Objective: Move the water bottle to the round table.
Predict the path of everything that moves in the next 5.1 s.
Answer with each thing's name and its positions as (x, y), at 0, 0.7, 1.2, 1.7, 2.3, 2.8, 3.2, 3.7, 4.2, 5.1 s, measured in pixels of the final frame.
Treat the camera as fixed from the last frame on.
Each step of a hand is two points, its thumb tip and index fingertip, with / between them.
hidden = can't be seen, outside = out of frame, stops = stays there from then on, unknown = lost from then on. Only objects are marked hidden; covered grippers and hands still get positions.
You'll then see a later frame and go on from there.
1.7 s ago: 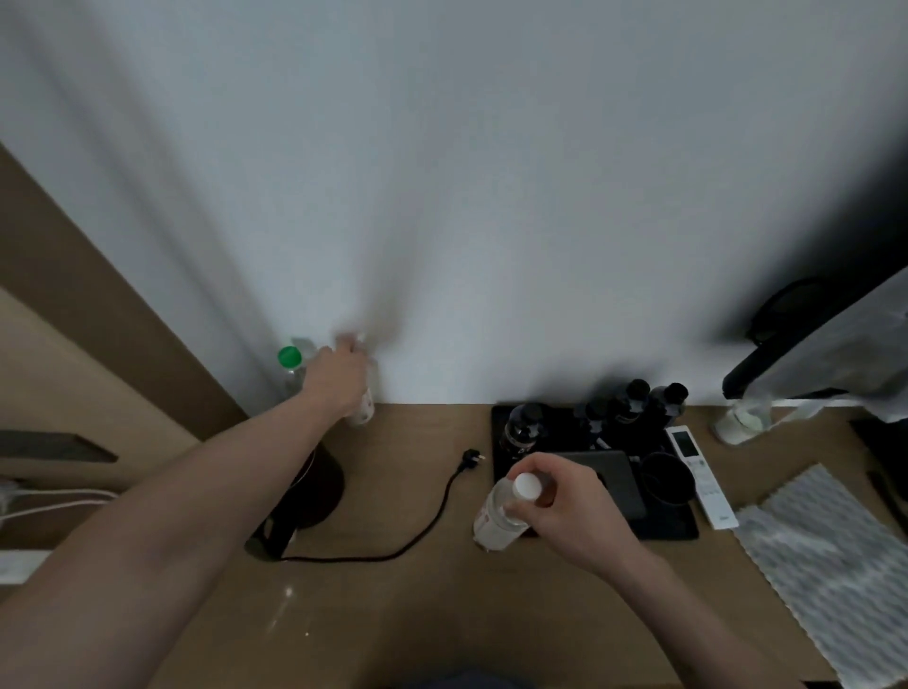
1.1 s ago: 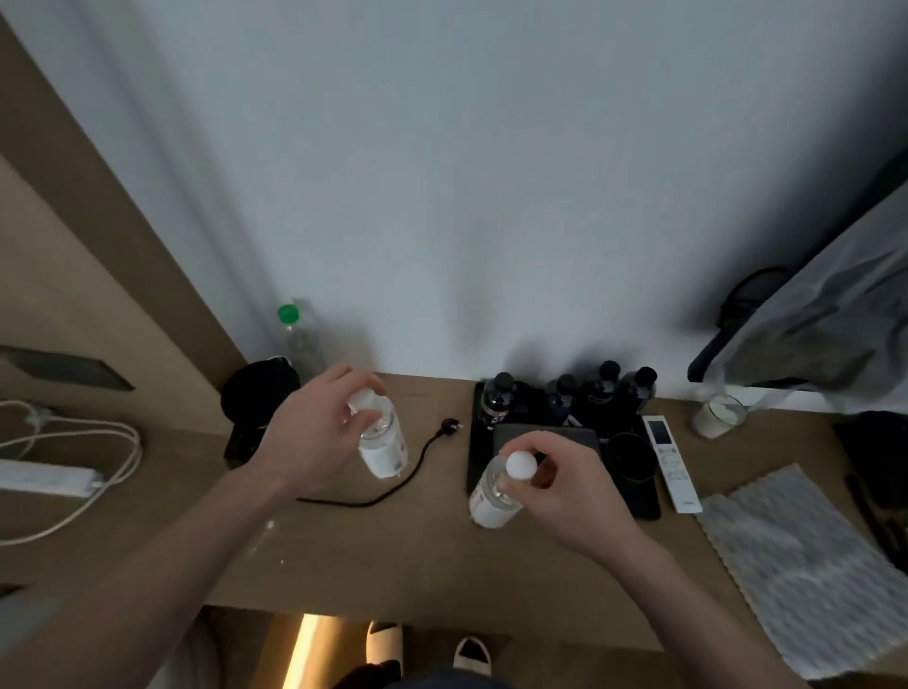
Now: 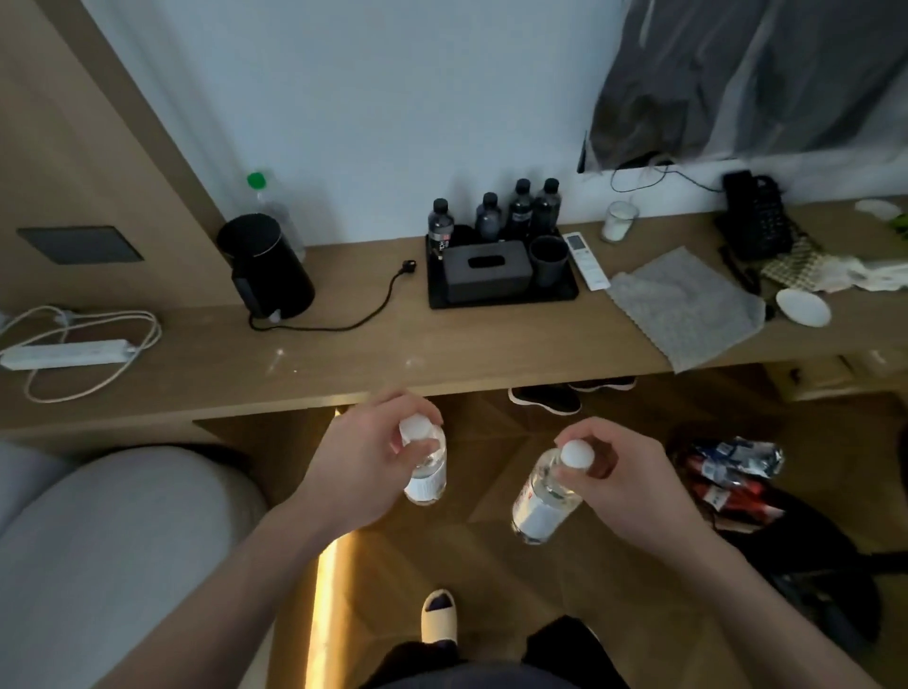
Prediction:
white-capped water bottle: (424, 465) outside outside outside outside outside outside outside outside outside
white-capped water bottle: (548, 496) outside outside outside outside outside outside outside outside outside
left hand: (434, 435)/(441, 420) outside outside outside outside outside outside outside outside outside/(907, 510)
right hand: (556, 473)/(561, 446) outside outside outside outside outside outside outside outside outside

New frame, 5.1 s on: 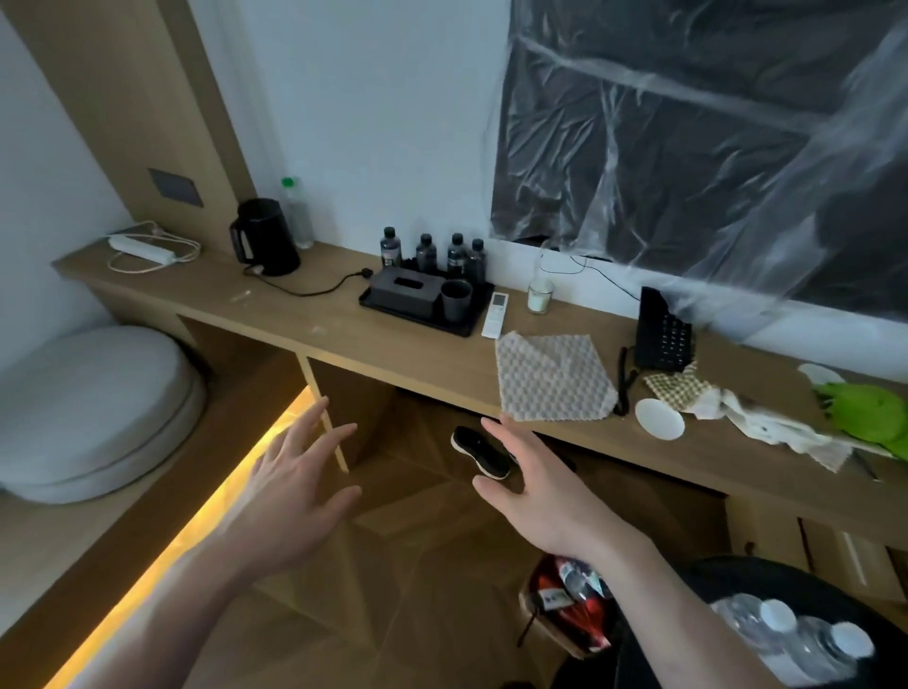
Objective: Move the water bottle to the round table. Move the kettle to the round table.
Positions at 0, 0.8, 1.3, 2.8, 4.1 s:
black electric kettle: (265, 237) (265, 237) (265, 237) (270, 225) (330, 244)
left hand: (363, 483)/(358, 420) (312, 299)/(304, 269) (304, 256)/(292, 235) (249, 217)/(250, 219) (285, 191)/(288, 181)
right hand: (476, 472)/(483, 411) (407, 306)/(413, 284) (389, 266)/(393, 251) (283, 236)/(294, 229) (300, 247)/(313, 251)

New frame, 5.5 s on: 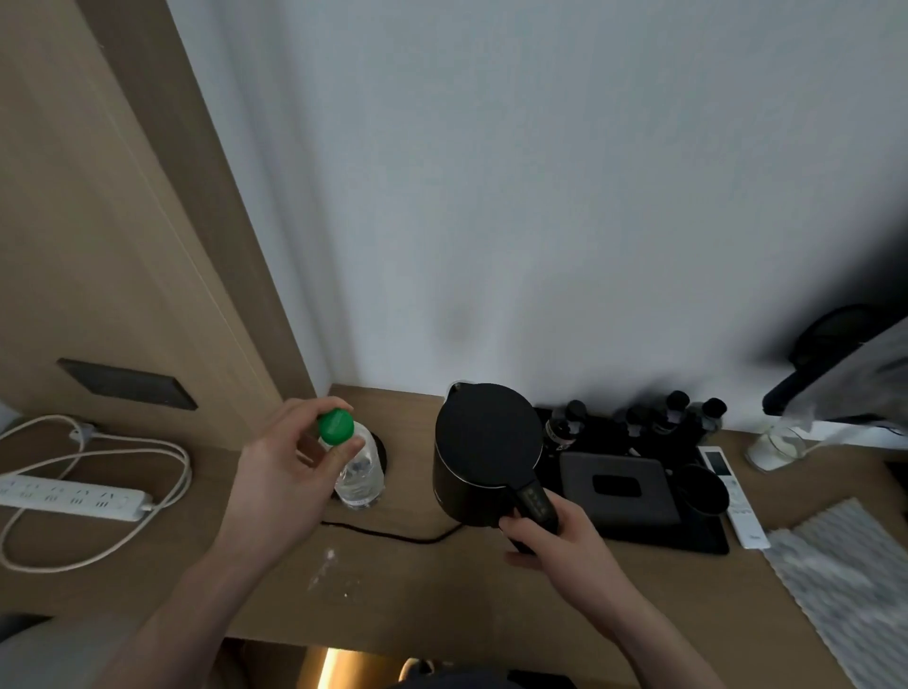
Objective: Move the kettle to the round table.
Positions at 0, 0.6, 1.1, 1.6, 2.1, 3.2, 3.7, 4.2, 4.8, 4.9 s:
green-capped clear bottle: (355, 463) (446, 575) outside outside outside outside outside outside outside outside
black electric kettle: (487, 455) (601, 583) outside outside hidden hidden hidden hidden outside outside
left hand: (357, 443)/(352, 416) (465, 570)/(462, 526) outside outside outside unknown
right hand: (500, 521)/(505, 529) (614, 649)/(631, 671) outside outside outside unknown

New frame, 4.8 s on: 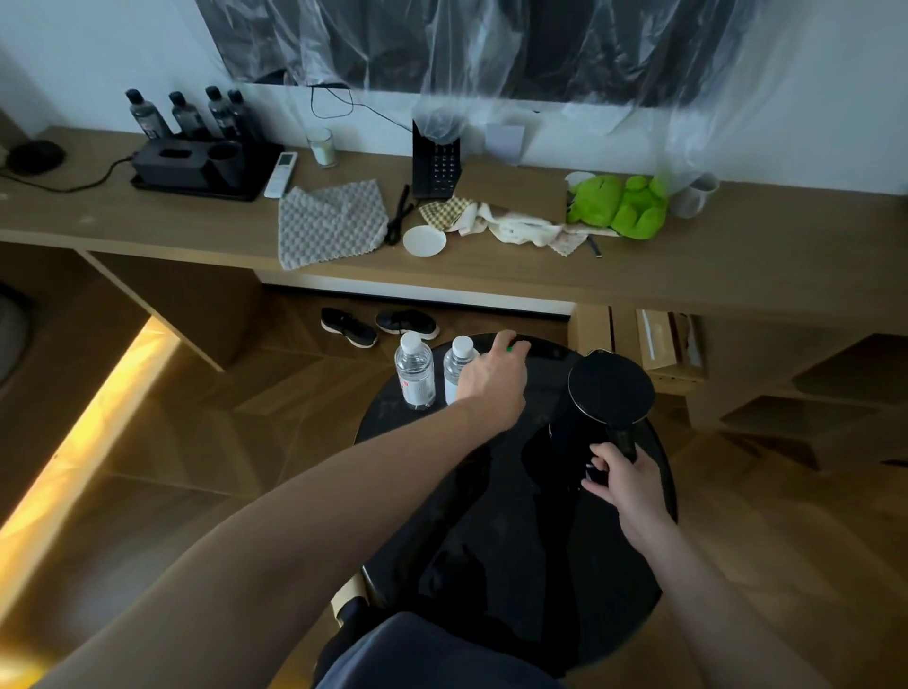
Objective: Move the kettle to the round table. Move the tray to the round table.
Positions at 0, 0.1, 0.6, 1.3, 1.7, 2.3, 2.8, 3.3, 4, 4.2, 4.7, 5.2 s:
black electric kettle: (597, 411) (589, 400) (567, 397) (546, 392) (546, 392) hidden hidden hidden hidden hidden hidden hidden
left hand: (510, 392)/(521, 345) (512, 400)/(519, 351) (494, 422)/(509, 362) (283, 470)/(289, 414) (92, 390)/(94, 337) outside outside outside/(3, 164) (105, 169)/(108, 169) (113, 170)/(114, 170) (139, 182)/(143, 187) (131, 175)/(138, 183)
right hand: (590, 451)/(593, 456) (581, 436)/(583, 435) (560, 425)/(566, 425) (360, 464)/(379, 420) (199, 383)/(228, 342) (130, 286)/(157, 256) (111, 205)/(134, 192) (102, 187)/(136, 175) (192, 165)/(218, 160) (210, 171)/(239, 171) (232, 178)/(247, 181) (233, 184)/(253, 192)

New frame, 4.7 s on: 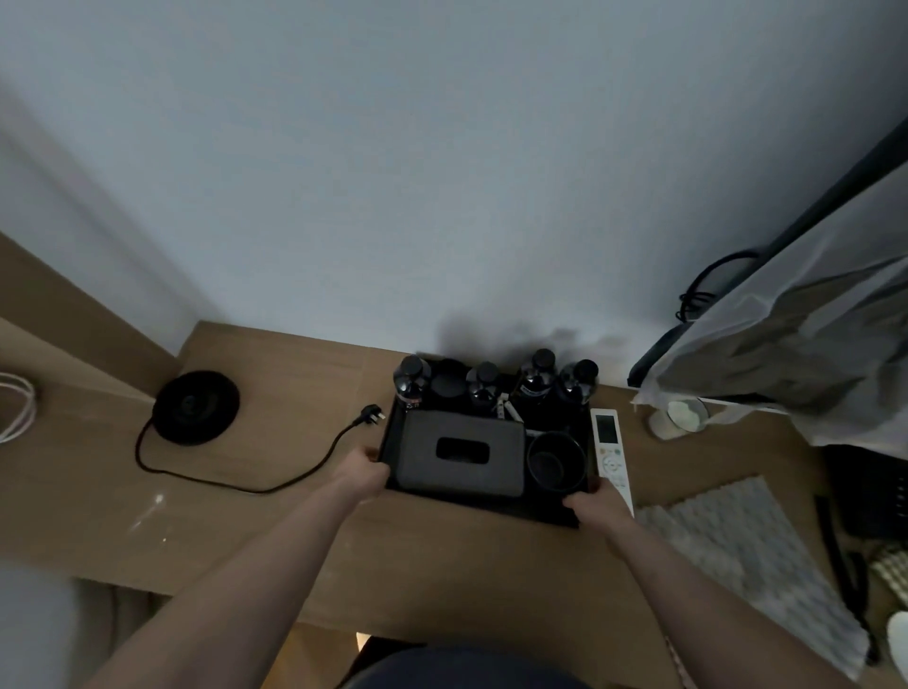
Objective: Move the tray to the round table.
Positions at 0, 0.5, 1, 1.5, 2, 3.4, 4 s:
black tray with tissue box, cups and bottles: (488, 443) (482, 449) (482, 485) (481, 485) (482, 486) (476, 523) (458, 586)
left hand: (382, 473)/(375, 464) (369, 461)/(372, 465) (364, 504)/(366, 514) (378, 482)/(363, 493) (379, 484)/(369, 489) (357, 542)/(363, 531) (326, 619)/(328, 588)
right hand: (570, 507)/(573, 492) (565, 512)/(572, 500) (596, 542)/(596, 524) (592, 499)/(594, 497) (588, 488)/(588, 491) (571, 533)/(580, 513) (576, 588)/(570, 573)

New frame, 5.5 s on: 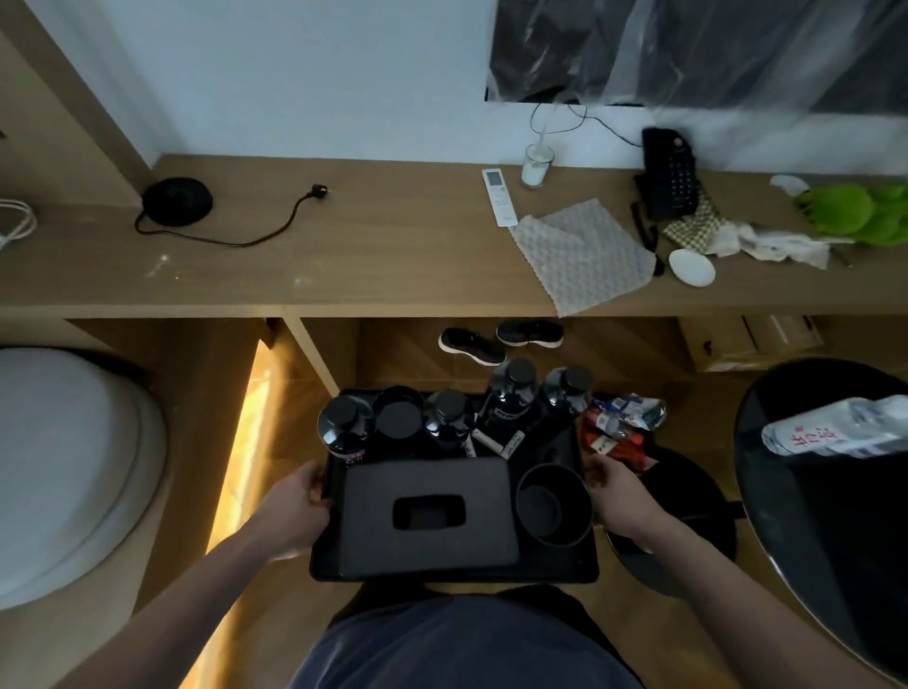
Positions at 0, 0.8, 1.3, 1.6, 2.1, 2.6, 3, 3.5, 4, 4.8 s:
black tray with tissue box, cups and bottles: (454, 484) outside outside (894, 664) outside outside outside outside outside outside
left hand: (329, 505)/(337, 476) (574, 671)/(568, 636) (652, 646)/(648, 619) (703, 623)/(695, 598) (793, 611)/(769, 583) (816, 597)/(800, 583) (815, 580)/(799, 564) (800, 544)/(786, 532) (796, 542)/(788, 523) (841, 591)/(825, 567)
right hand: (560, 485)/(568, 470) (838, 657)/(844, 643) outside outside outside outside outside outside outside outside

